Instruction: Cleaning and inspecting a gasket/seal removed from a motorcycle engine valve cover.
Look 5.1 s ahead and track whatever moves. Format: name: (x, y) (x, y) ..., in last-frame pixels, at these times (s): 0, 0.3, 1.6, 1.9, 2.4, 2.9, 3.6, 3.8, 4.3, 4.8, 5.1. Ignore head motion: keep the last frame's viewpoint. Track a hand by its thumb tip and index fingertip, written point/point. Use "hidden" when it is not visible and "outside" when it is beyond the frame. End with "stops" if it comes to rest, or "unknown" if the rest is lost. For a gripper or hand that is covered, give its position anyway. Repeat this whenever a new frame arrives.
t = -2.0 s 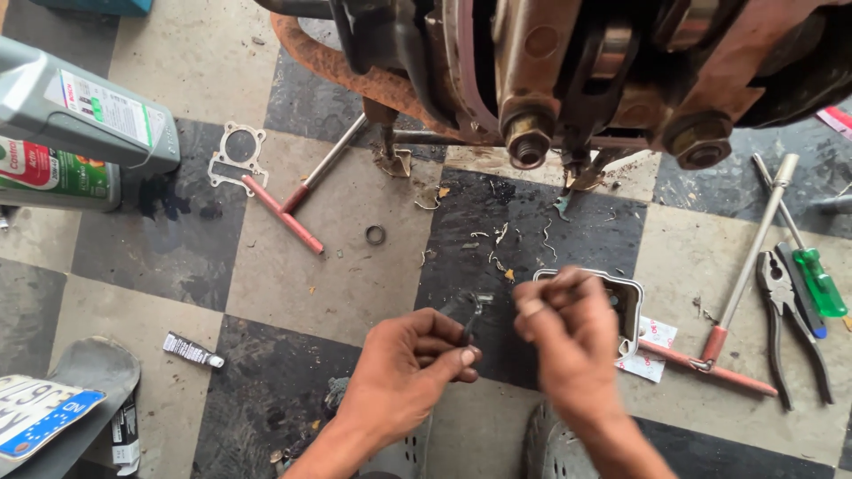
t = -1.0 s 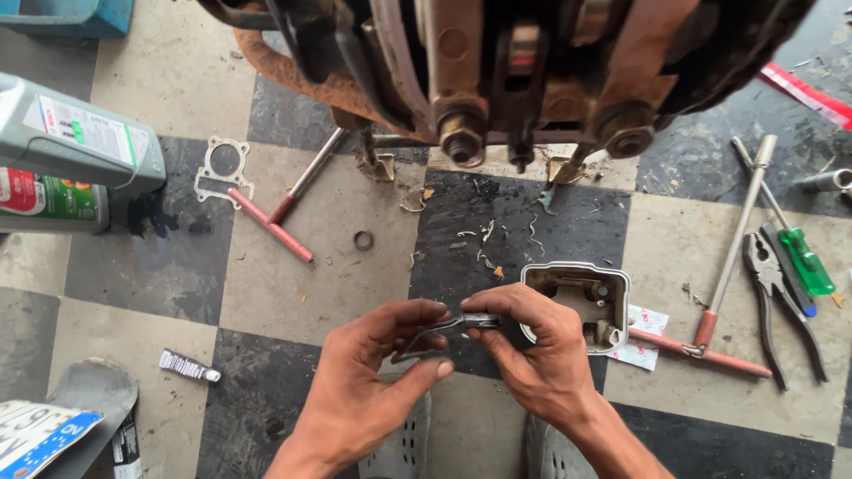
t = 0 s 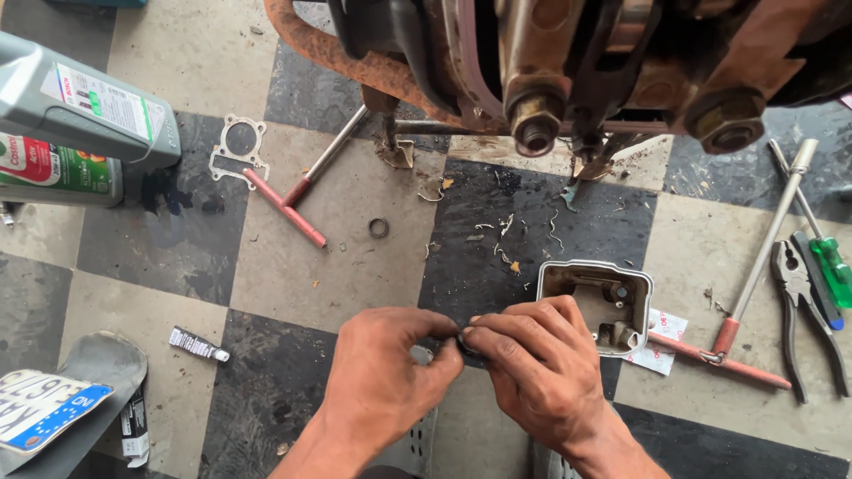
black rubber gasket: (463, 346) (468, 342) (466, 333) (470, 335) (471, 337) (490, 345) (515, 316) (512, 315) (563, 290) (703, 233) (757, 230)
thin strand of sealant: hidden hidden hidden hidden hidden hidden (431, 314) (428, 313) (413, 305) (421, 285) (444, 276)
left hand: (451, 342)/(450, 328) (457, 343)/(462, 330) (458, 336)/(462, 323) (442, 331)/(458, 319) (446, 359)/(455, 308) (457, 349)/(463, 335) (336, 277)/(352, 287) (378, 288)/(379, 292) (312, 311)/(304, 305) (257, 331)/(252, 324) (263, 316)/(257, 315)
right hand: (487, 345)/(475, 330) (483, 341)/(475, 331) (494, 340)/(479, 321) (492, 335)/(484, 318) (490, 343)/(490, 316) (494, 346)/(491, 325) (541, 312)/(538, 294) (561, 299)/(552, 289) (639, 274)/(621, 273) (793, 255)/(762, 247) (851, 264)/(821, 251)

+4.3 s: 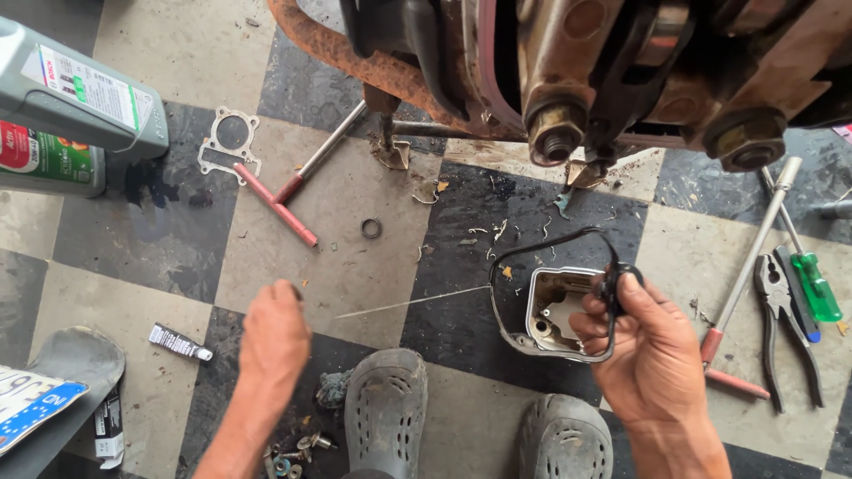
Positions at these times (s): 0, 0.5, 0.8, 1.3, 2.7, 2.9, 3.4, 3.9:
black rubber gasket: (556, 293) (694, 242) (745, 241) (581, 254) (505, 315) (509, 300) (538, 302) (607, 298)
thin strand of sealant: (406, 303) (415, 283) (438, 275) hidden hidden hidden (329, 211) (245, 266)
left hand: (301, 306)/(293, 300) (243, 325)/(238, 318) (250, 311)/(243, 308) (456, 281)/(431, 223) (470, 314)/(477, 301) (469, 298)/(472, 289) (284, 199)/(272, 200) (224, 249)/(222, 255)
right hand: (631, 280)/(614, 278) (779, 265)/(750, 257) (833, 276)/(805, 263) (640, 287)/(649, 272) (532, 321)/(519, 308) (539, 316)/(525, 304) (579, 307)/(563, 294) (673, 288)/(650, 279)

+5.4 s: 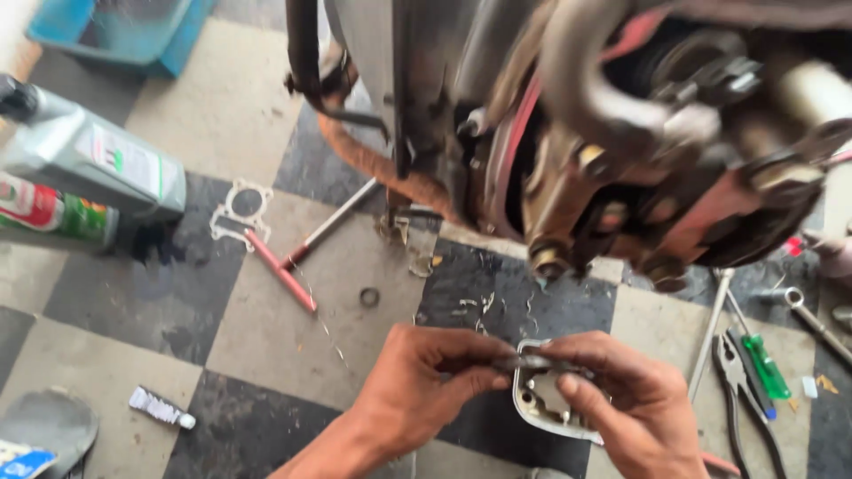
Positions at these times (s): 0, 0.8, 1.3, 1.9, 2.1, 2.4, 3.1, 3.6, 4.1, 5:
black rubber gasket: (530, 363) (556, 408) (501, 375) (496, 366) (535, 383) (537, 370) (541, 365) (542, 375) (540, 356) (519, 392)
left hand: (498, 378)/(509, 357) (554, 417)/(548, 391) (500, 384)/(499, 354) (492, 375)/(506, 338) (505, 393)/(513, 335) (502, 379)/(512, 332) (511, 381)/(499, 326) (523, 400)/(508, 302) (494, 376)/(469, 309) (498, 406)/(461, 299)
right hand: (563, 381)/(552, 356) (579, 390)/(580, 386) (634, 349)/(627, 343) (520, 359)/(515, 345) (564, 332)/(553, 317) (544, 402)/(571, 378) (590, 366)/(599, 352) (565, 375)/(563, 372) (668, 355)/(663, 363) (522, 393)/(527, 385)

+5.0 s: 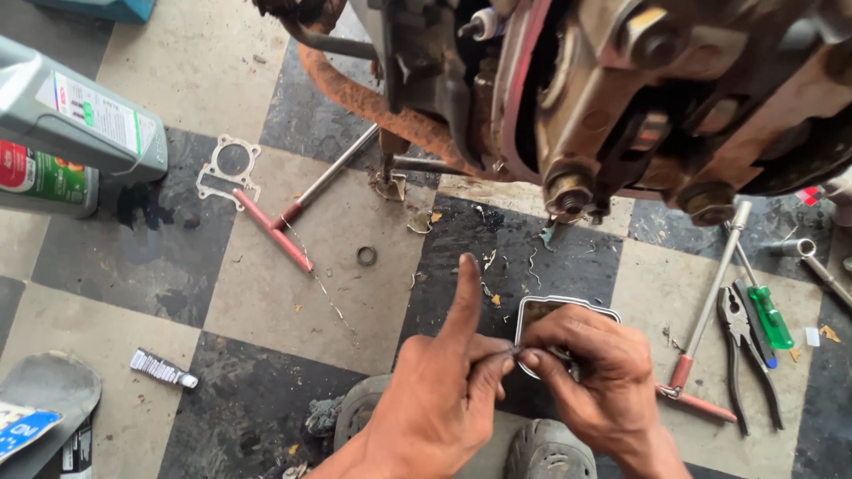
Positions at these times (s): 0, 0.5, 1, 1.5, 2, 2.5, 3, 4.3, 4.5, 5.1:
black rubber gasket: (522, 351) (525, 354) (520, 341) (515, 345) (512, 351) (513, 351) (513, 354) (537, 340) (526, 339) (535, 342)
left hand: (500, 365)/(460, 256) (492, 350)/(476, 279) (505, 346)/(507, 320) (500, 345)/(510, 316) (483, 335)/(512, 311) (505, 334)/(500, 319) (500, 317)/(499, 325) (394, 293)/(386, 277) (471, 325)/(476, 303) (521, 337)/(519, 321)
right hand: (525, 351)/(530, 344) (550, 351)/(532, 338) (526, 360)/(517, 330) (535, 351)/(521, 331) (546, 350)/(533, 328) (554, 348)/(536, 324) (537, 343)/(523, 342) (599, 330)/(574, 321) (585, 332)/(564, 325) (551, 355)/(545, 328)

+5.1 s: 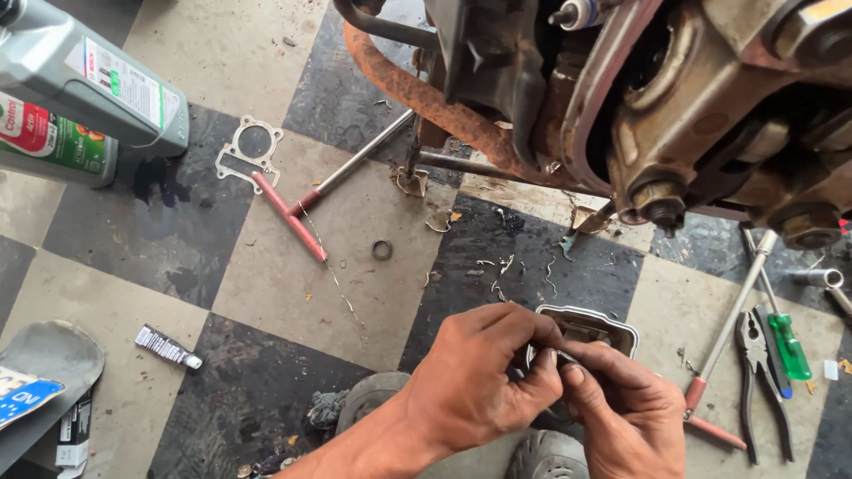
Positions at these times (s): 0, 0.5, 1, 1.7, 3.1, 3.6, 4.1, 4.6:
black rubber gasket: (559, 359) (547, 372) (561, 368) (547, 369) (541, 371) (559, 354) (537, 366) (500, 361)
left hand: (551, 353)/(551, 337) (530, 354)/(547, 342) (546, 369)/(549, 338) (536, 354)/(533, 345) (514, 340)/(531, 336) (539, 375)/(544, 338) (521, 358)/(540, 358) (509, 381)/(530, 341)
right hand: (570, 373)/(565, 345) (586, 371)/(571, 352) (577, 381)/(571, 356) (562, 378)/(554, 353) (583, 363)/(562, 347) (635, 335)/(612, 336) (587, 368)/(588, 314) (550, 359)/(542, 344)

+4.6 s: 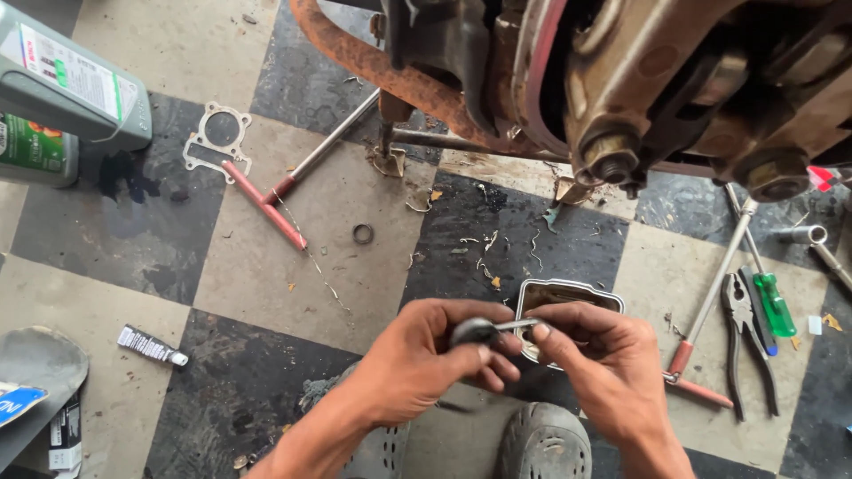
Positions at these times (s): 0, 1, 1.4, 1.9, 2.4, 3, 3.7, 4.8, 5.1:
black rubber gasket: (487, 339) (516, 361) (507, 369) (507, 371) (502, 369) (495, 368) (482, 338) (454, 345) (469, 319)
left hand: (495, 360)/(516, 318) (494, 357)/(504, 276) (471, 369)/(472, 248) (465, 382)/(479, 264) (460, 372)/(453, 236) (464, 373)/(446, 235) (471, 363)/(463, 235) (478, 342)/(484, 324) (472, 337)/(480, 322)
right hand: (538, 334)/(530, 320) (534, 357)/(511, 345) (533, 368)/(508, 354) (531, 365)/(508, 355) (541, 378)/(523, 355) (534, 370)/(512, 358) (627, 351)/(622, 361) (498, 319)/(501, 320) (562, 295)/(550, 299)

